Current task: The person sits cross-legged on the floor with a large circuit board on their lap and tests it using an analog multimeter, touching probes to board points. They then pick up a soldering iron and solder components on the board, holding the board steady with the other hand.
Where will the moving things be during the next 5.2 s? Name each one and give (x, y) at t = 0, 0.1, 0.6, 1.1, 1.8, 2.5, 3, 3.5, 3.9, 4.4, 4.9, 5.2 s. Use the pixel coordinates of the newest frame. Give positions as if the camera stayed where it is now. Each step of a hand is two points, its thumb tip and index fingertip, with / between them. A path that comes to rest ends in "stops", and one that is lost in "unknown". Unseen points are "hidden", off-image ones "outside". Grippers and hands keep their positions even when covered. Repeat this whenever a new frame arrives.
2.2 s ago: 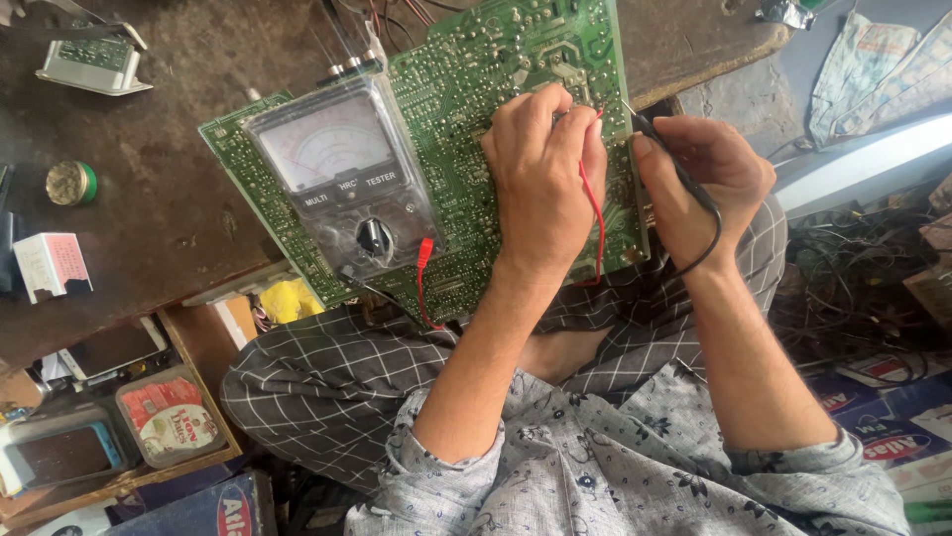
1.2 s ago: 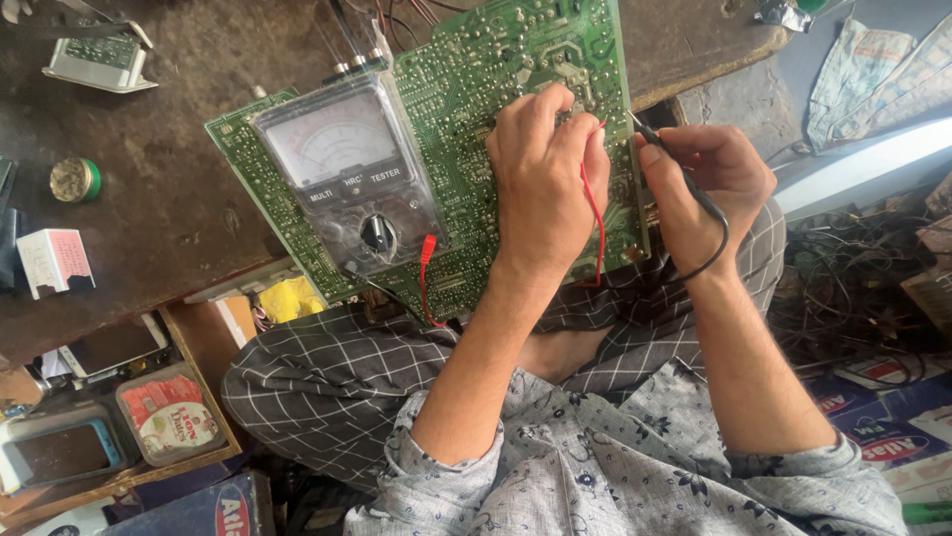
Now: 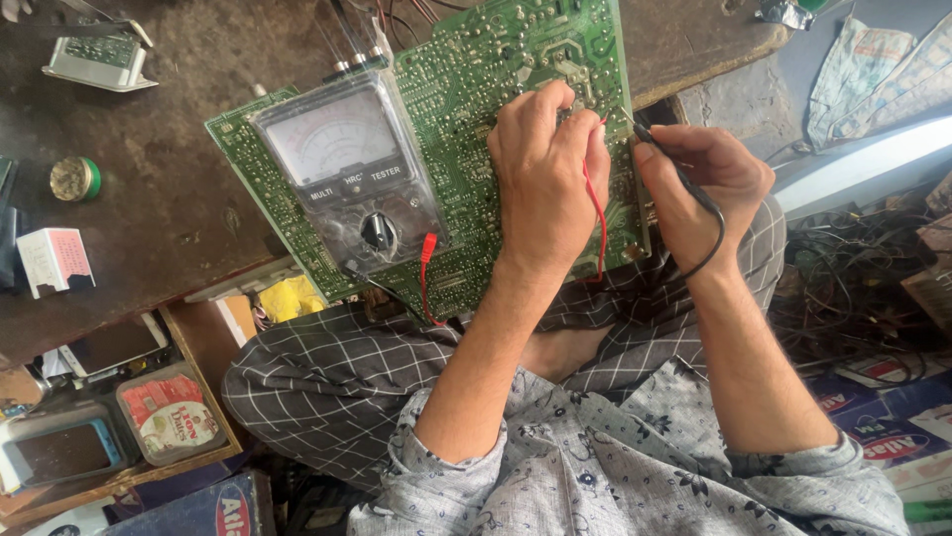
black test probe with lead: (675, 167) (770, 47) (776, 61) (726, 57) (673, 42) (606, 146) (618, 122) (612, 112) (605, 115) (602, 133) (597, 143) (593, 144)
red test probe with lead: (586, 174) (671, 49) (643, 202) (615, 210) (580, 181) (534, 239) (513, 265) (503, 269) (506, 263) (511, 257) (523, 247) (529, 242)
large green circuit board: (458, 161) (458, 161) (458, 161) (548, 62) (514, 48) (483, 144) (455, 159) (440, 156) (444, 155) (454, 157) (469, 149) (475, 145)
left hand: (606, 121)/(599, 106) (689, 4)/outside (654, 167)/(647, 158) (617, 175)/(609, 175) (581, 139)/(575, 136) (532, 213)/(527, 215) (515, 230)/(508, 235) (502, 236)/(495, 242) (504, 230)/(498, 236) (513, 224)/(506, 229) (521, 220)/(516, 223) (528, 216)/(521, 219)
right hand: (650, 139)/(661, 127) (734, 31)/(749, 15) (751, 32)/(764, 24) (705, 43)/(716, 31) (656, 13)/(664, 3) (588, 129)/(593, 125) (592, 117)/(596, 108) (578, 111)/(581, 107) (575, 111)/(577, 106) (579, 121)/(579, 116) (573, 130)/(574, 124) (573, 127)/(575, 122)

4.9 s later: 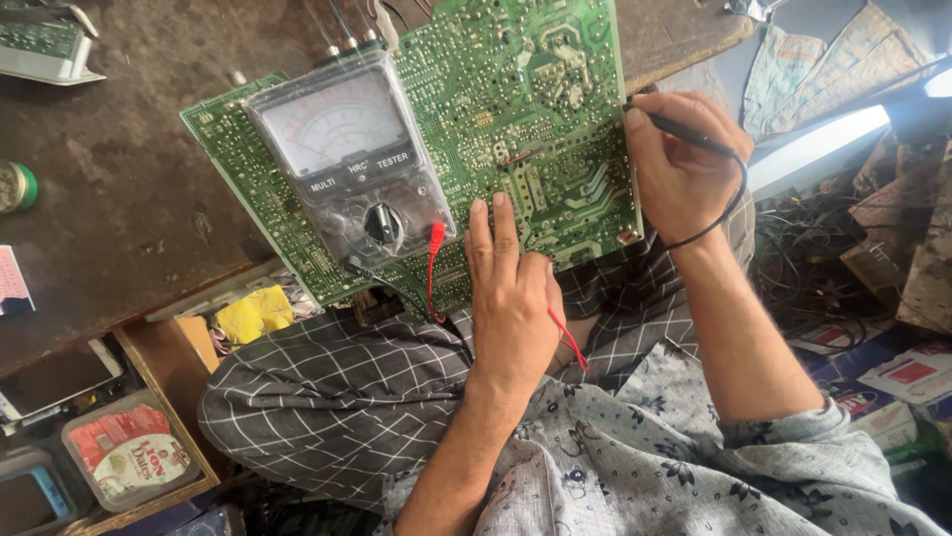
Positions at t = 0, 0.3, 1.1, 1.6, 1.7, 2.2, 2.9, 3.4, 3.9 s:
black test probe with lead: (680, 131) (674, 133) (673, 136) (685, 132) (688, 126) (690, 141) (680, 150) (665, 161) (662, 161)
right hand: (633, 111)/(637, 99) (635, 105)/(638, 96) (638, 111)/(643, 102) (651, 111)/(652, 102) (653, 106)/(655, 99) (655, 114)/(654, 105) (644, 116)/(652, 107) (630, 119)/(637, 109) (632, 117)/(639, 108)

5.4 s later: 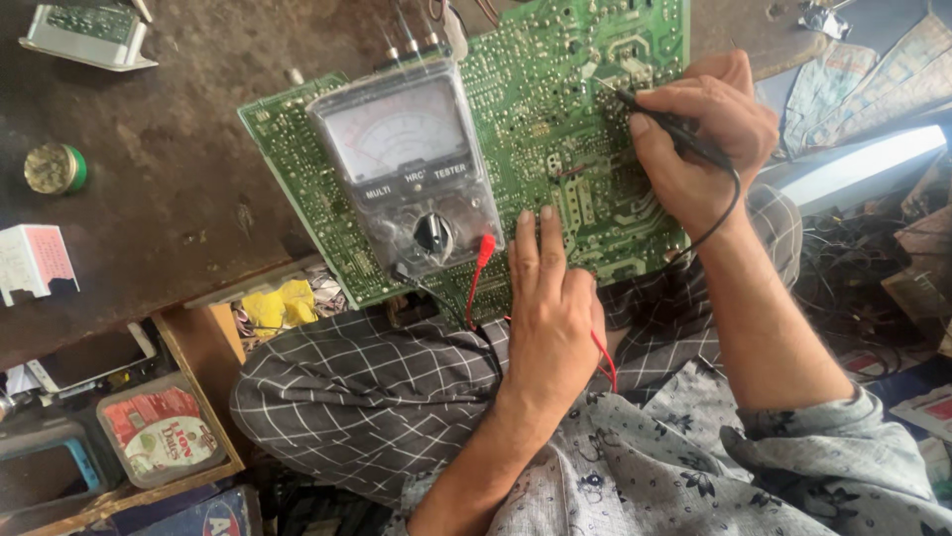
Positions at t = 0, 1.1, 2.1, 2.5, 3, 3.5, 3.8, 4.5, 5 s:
black test probe with lead: (675, 130) (705, 81) (703, 57) (714, 53) (686, 47) (688, 47) (684, 49) (666, 87) (638, 118)
red test probe with lead: (595, 338) (628, 303) (623, 308) (376, 284) (366, 215) (372, 215) (373, 219) (373, 227) (374, 228)
large green circuit board: (506, 164) (538, 119) (534, 120) (536, 107) (532, 96) (535, 97) (536, 101) (535, 108) (536, 110)
left hand: (588, 283)/(576, 291) (622, 249)/(607, 254) (620, 255)/(607, 257) (387, 261)/(372, 258) (376, 185)/(371, 186) (387, 188)/(383, 185) (388, 188)/(383, 189) (386, 196)/(380, 202) (387, 196)/(382, 202)
right hand: (639, 116)/(646, 101) (658, 53)/(656, 48) (669, 49)/(667, 37) (679, 36)/(678, 27) (650, 37)/(648, 12) (649, 37)/(647, 27) (649, 39)/(647, 26) (633, 67)/(626, 62) (603, 101)/(604, 98)

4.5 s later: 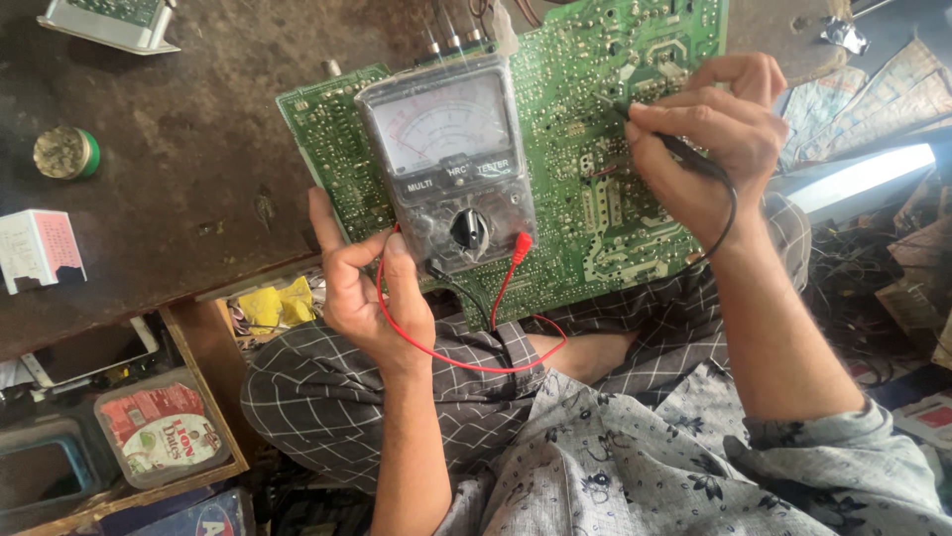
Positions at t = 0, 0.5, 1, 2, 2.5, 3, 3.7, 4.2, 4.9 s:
black test probe with lead: (674, 146) (646, 174) (625, 208) (594, 222) (595, 218) (604, 215) (609, 208) (607, 207) (618, 218)
red test probe with lead: (381, 272) (382, 273) (381, 279) (388, 273) (394, 274) (400, 267) (405, 263) (409, 267) (411, 273)
large green circuit board: (546, 161) (546, 162) (545, 167) (546, 171) (551, 171) (555, 166) (559, 163) (562, 166) (567, 169)
left hand: (395, 242)/(389, 248) (396, 241)/(391, 247) (395, 245)/(388, 252) (401, 244)/(393, 250) (408, 244)/(399, 252) (414, 236)/(406, 246) (418, 234)/(412, 241) (421, 236)/(415, 244) (427, 243)/(420, 249)
right hand: (642, 123)/(636, 120) (612, 154)/(614, 153) (605, 182)/(607, 174) (578, 188)/(582, 183) (580, 188)/(585, 185) (587, 180)/(592, 180) (593, 174)/(598, 173) (589, 180)/(596, 173) (599, 184)/(612, 189)

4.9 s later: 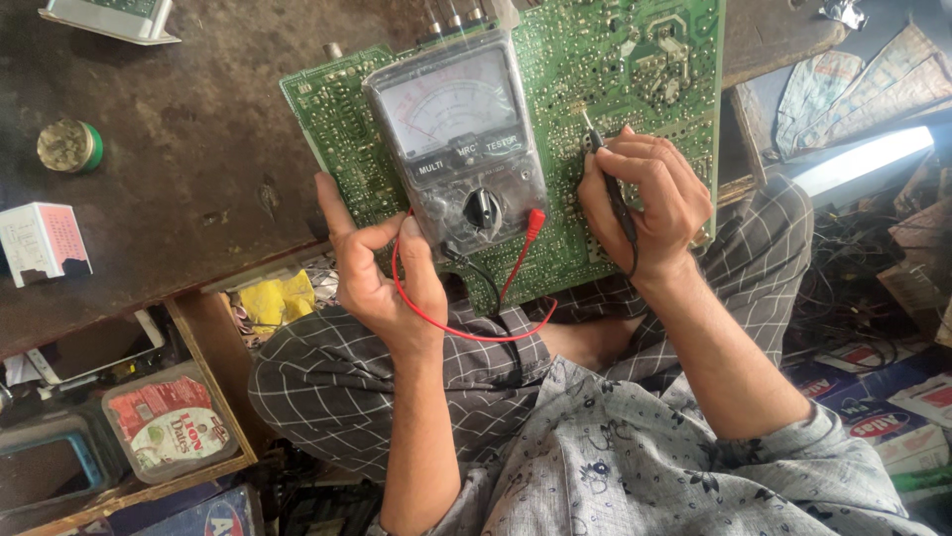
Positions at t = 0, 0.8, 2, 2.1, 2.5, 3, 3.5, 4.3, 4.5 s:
black test probe with lead: (613, 188) (601, 184) (729, 319) (742, 323) (809, 307) (767, 245) (740, 245) (729, 234) (726, 231)
red test probe with lead: (394, 253) (394, 250) (540, 451) (598, 444) (712, 329) (691, 233) (676, 237) (669, 235) (669, 233)
large green circuit board: (558, 140) (556, 139) (553, 200) stops
left hand: (410, 221)/(403, 228) (408, 219)/(403, 229) (555, 385)/(539, 377) (614, 390)/(606, 383) (730, 296)/(729, 292) (704, 214)/(699, 203) (689, 210)/(683, 200) (682, 206)/(674, 197) (682, 205)/(674, 198)
right hand: (592, 152)/(606, 156) (578, 155)/(593, 154) (696, 297)/(725, 285) (708, 299)/(737, 286) (783, 288)/(800, 277) (741, 232)/(763, 222) (716, 233)/(734, 222) (707, 223)/(722, 212) (705, 220)/(718, 208)

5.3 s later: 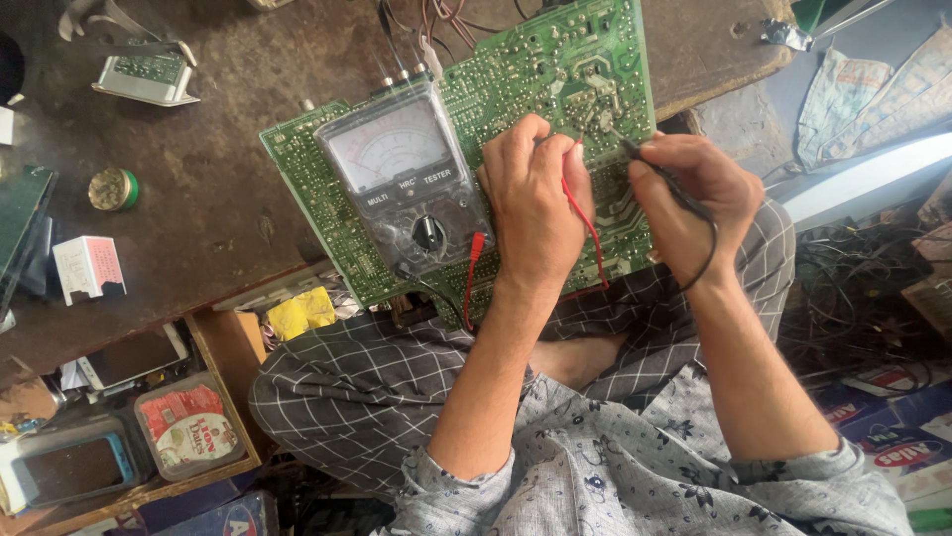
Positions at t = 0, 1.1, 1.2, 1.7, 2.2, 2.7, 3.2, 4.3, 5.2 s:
black test probe with lead: (666, 180) (688, 216) (689, 215) (695, 213) (688, 213) (680, 206) (690, 195) (672, 185) (669, 326)
red test probe with lead: (565, 182) (594, 198) (597, 198) (606, 195) (605, 195) (602, 189) (594, 187) (600, 189) (578, 327)
left hand: (580, 148)/(570, 139) (613, 163)/(604, 155) (615, 161)/(606, 153) (620, 159)/(611, 150) (618, 160)/(609, 151) (614, 153)/(605, 144) (615, 155)/(604, 148) (611, 153)/(598, 148) (604, 294)/(593, 274)
right hand: (641, 166)/(650, 152) (663, 201)/(674, 186) (663, 199)/(674, 186) (668, 202)/(678, 186) (661, 200)/(671, 185) (656, 192)/(663, 177) (663, 180)/(672, 167) (645, 171)/(652, 156) (636, 343)/(623, 306)

